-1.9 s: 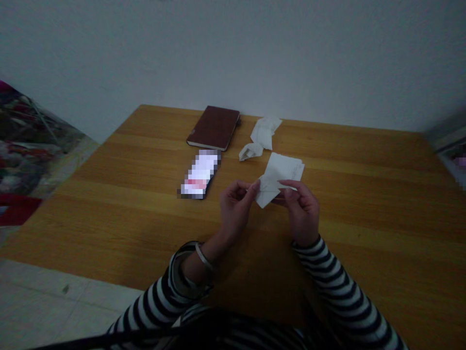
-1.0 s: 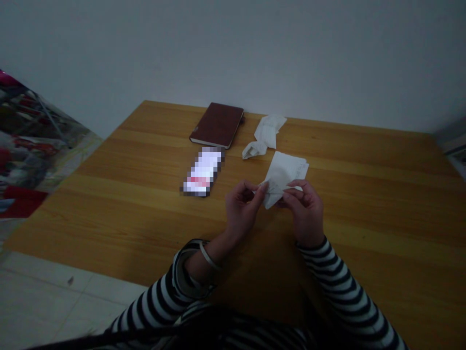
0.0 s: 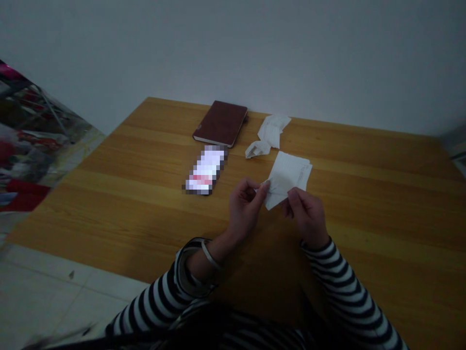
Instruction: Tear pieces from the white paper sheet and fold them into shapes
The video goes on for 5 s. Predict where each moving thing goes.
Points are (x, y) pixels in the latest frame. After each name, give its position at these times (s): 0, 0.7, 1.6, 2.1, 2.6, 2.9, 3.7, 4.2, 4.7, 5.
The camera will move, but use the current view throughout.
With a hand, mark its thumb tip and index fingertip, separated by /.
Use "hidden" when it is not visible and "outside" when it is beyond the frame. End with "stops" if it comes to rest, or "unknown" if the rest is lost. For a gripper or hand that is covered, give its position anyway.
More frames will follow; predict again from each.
small folded white paper piece: (276, 194) (277, 197) (277, 196) (278, 206) (274, 189) (273, 192) (278, 190) stops
left hand: (271, 185)/(262, 195) (268, 183)/(271, 174) (272, 185)/(276, 193) (279, 194)/(275, 211) (266, 185)/(264, 179) (270, 196)/(271, 172) (271, 188)/(270, 189) (273, 194)/(274, 193) (270, 186)/(270, 185) (271, 187)/(269, 182)
right hand: (290, 192)/(287, 212) (289, 194)/(291, 216) (288, 194)/(293, 214) (282, 197)/(284, 212) (271, 196)/(269, 194) (280, 198)/(275, 197) (282, 194)/(281, 192) (283, 196)/(285, 199) stops

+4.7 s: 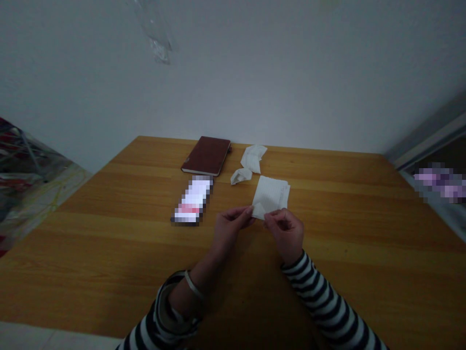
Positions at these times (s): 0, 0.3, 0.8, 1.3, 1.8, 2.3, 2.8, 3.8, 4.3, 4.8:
small folded white paper piece: (261, 210) (260, 209) (262, 208) (264, 213) (266, 215) (267, 216) (260, 219) (257, 220) (255, 212) (259, 214)
left hand: (253, 210)/(254, 208) (254, 211)/(252, 206) (251, 209)/(248, 201) (259, 215)/(258, 209) (257, 215)/(259, 209) (255, 228)/(264, 213) (256, 223)/(259, 201) (261, 220)/(264, 210) (250, 218)/(255, 201) (261, 220)/(263, 204)
right hand: (266, 216)/(271, 225) (264, 215)/(270, 224) (269, 212)/(274, 207) (258, 217)/(261, 228) (259, 217)/(259, 226) (261, 221)/(261, 229) (259, 222)/(258, 230) (262, 216)/(262, 215) (262, 216)/(260, 211) (267, 218)/(263, 215)

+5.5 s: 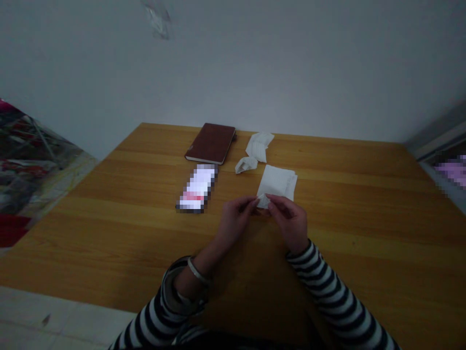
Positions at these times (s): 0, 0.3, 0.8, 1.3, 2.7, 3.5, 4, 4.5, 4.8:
small folded white paper piece: (263, 201) (262, 200) (267, 200) (262, 202) (257, 210) (258, 208) (262, 208) stops
left hand: (259, 201)/(262, 202) (256, 200)/(258, 189) (262, 209)/(270, 197) (261, 207)/(265, 195) (255, 212)/(255, 218) (265, 213)/(265, 206) (266, 217)/(270, 203) (265, 218)/(270, 201) (263, 210)/(269, 204)
right hand: (269, 205)/(267, 197) (269, 204)/(267, 195) (269, 204)/(267, 196) (269, 206)/(263, 196) (258, 210)/(258, 209) (264, 210)/(264, 208) (266, 214)/(266, 206) (266, 214)/(265, 205) (267, 208)/(268, 210)

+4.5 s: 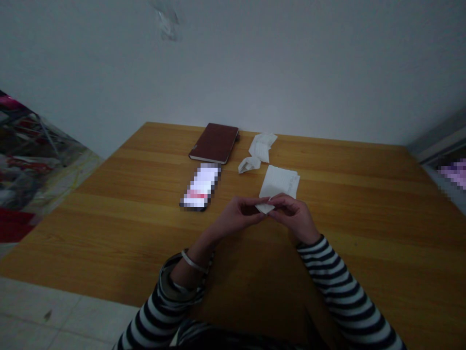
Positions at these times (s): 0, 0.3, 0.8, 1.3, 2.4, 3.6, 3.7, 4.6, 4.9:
left hand: (269, 217)/(274, 201) (266, 209)/(272, 204) (266, 200)/(261, 200) (271, 209)/(264, 193) (266, 204)/(269, 203) (269, 204)/(268, 211) (267, 202)/(265, 210) (262, 199)/(269, 202) (269, 206)/(272, 206)
right hand: (269, 214)/(269, 205) (270, 207)/(272, 210) (270, 205)/(273, 207) (273, 204)/(278, 193) (271, 206)/(271, 206) (268, 208)/(275, 201) (267, 208)/(273, 199) (267, 207)/(269, 198) (270, 205)/(271, 203)

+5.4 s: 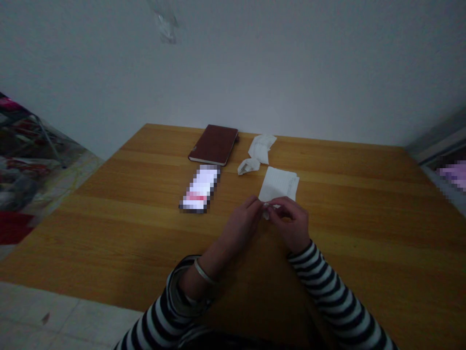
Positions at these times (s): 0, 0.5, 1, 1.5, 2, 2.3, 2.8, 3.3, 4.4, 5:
small folded white paper piece: (267, 209) (273, 207) (269, 205) (267, 201) (265, 206) (259, 205) (268, 208) (275, 206) (258, 204) (261, 203)
left hand: (265, 210)/(267, 214) (270, 212)/(272, 215) (263, 202)/(270, 203) (253, 195)/(260, 199) (255, 198)/(257, 207) (247, 194)/(253, 201) (262, 199)/(260, 188) (269, 208)/(271, 210) (258, 201)/(251, 197) (259, 201)/(255, 203)
right hand: (269, 209)/(268, 207) (270, 211)/(272, 210) (275, 203)/(277, 204) (285, 198)/(283, 199) (263, 215)/(264, 209) (263, 209)/(269, 215) (270, 204)/(266, 199) (275, 203)/(276, 199) (266, 207)/(262, 208) (265, 204)/(262, 201)

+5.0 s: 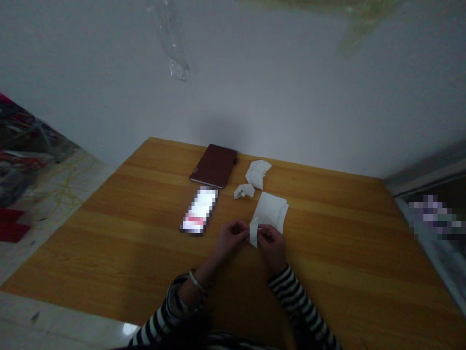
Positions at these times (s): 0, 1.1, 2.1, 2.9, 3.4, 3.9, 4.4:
small folded white paper piece: (254, 232) (258, 229) (266, 215) (253, 211) (249, 206) (254, 206) (260, 203)
crumpled white paper scrap: (244, 191) (244, 191) (250, 208) (249, 206) (250, 200) (251, 204) (258, 202)
left hand: (252, 231)/(249, 232) (251, 216)/(248, 210) (251, 200)/(250, 202) (245, 195)/(247, 203) (248, 191)/(251, 200) unknown
right hand: (258, 233)/(255, 229) (261, 229)/(259, 232) (266, 214)/(263, 217) (250, 210)/(247, 212) (253, 207)/(249, 205) (258, 204)/(257, 190) (264, 203)/(264, 200)

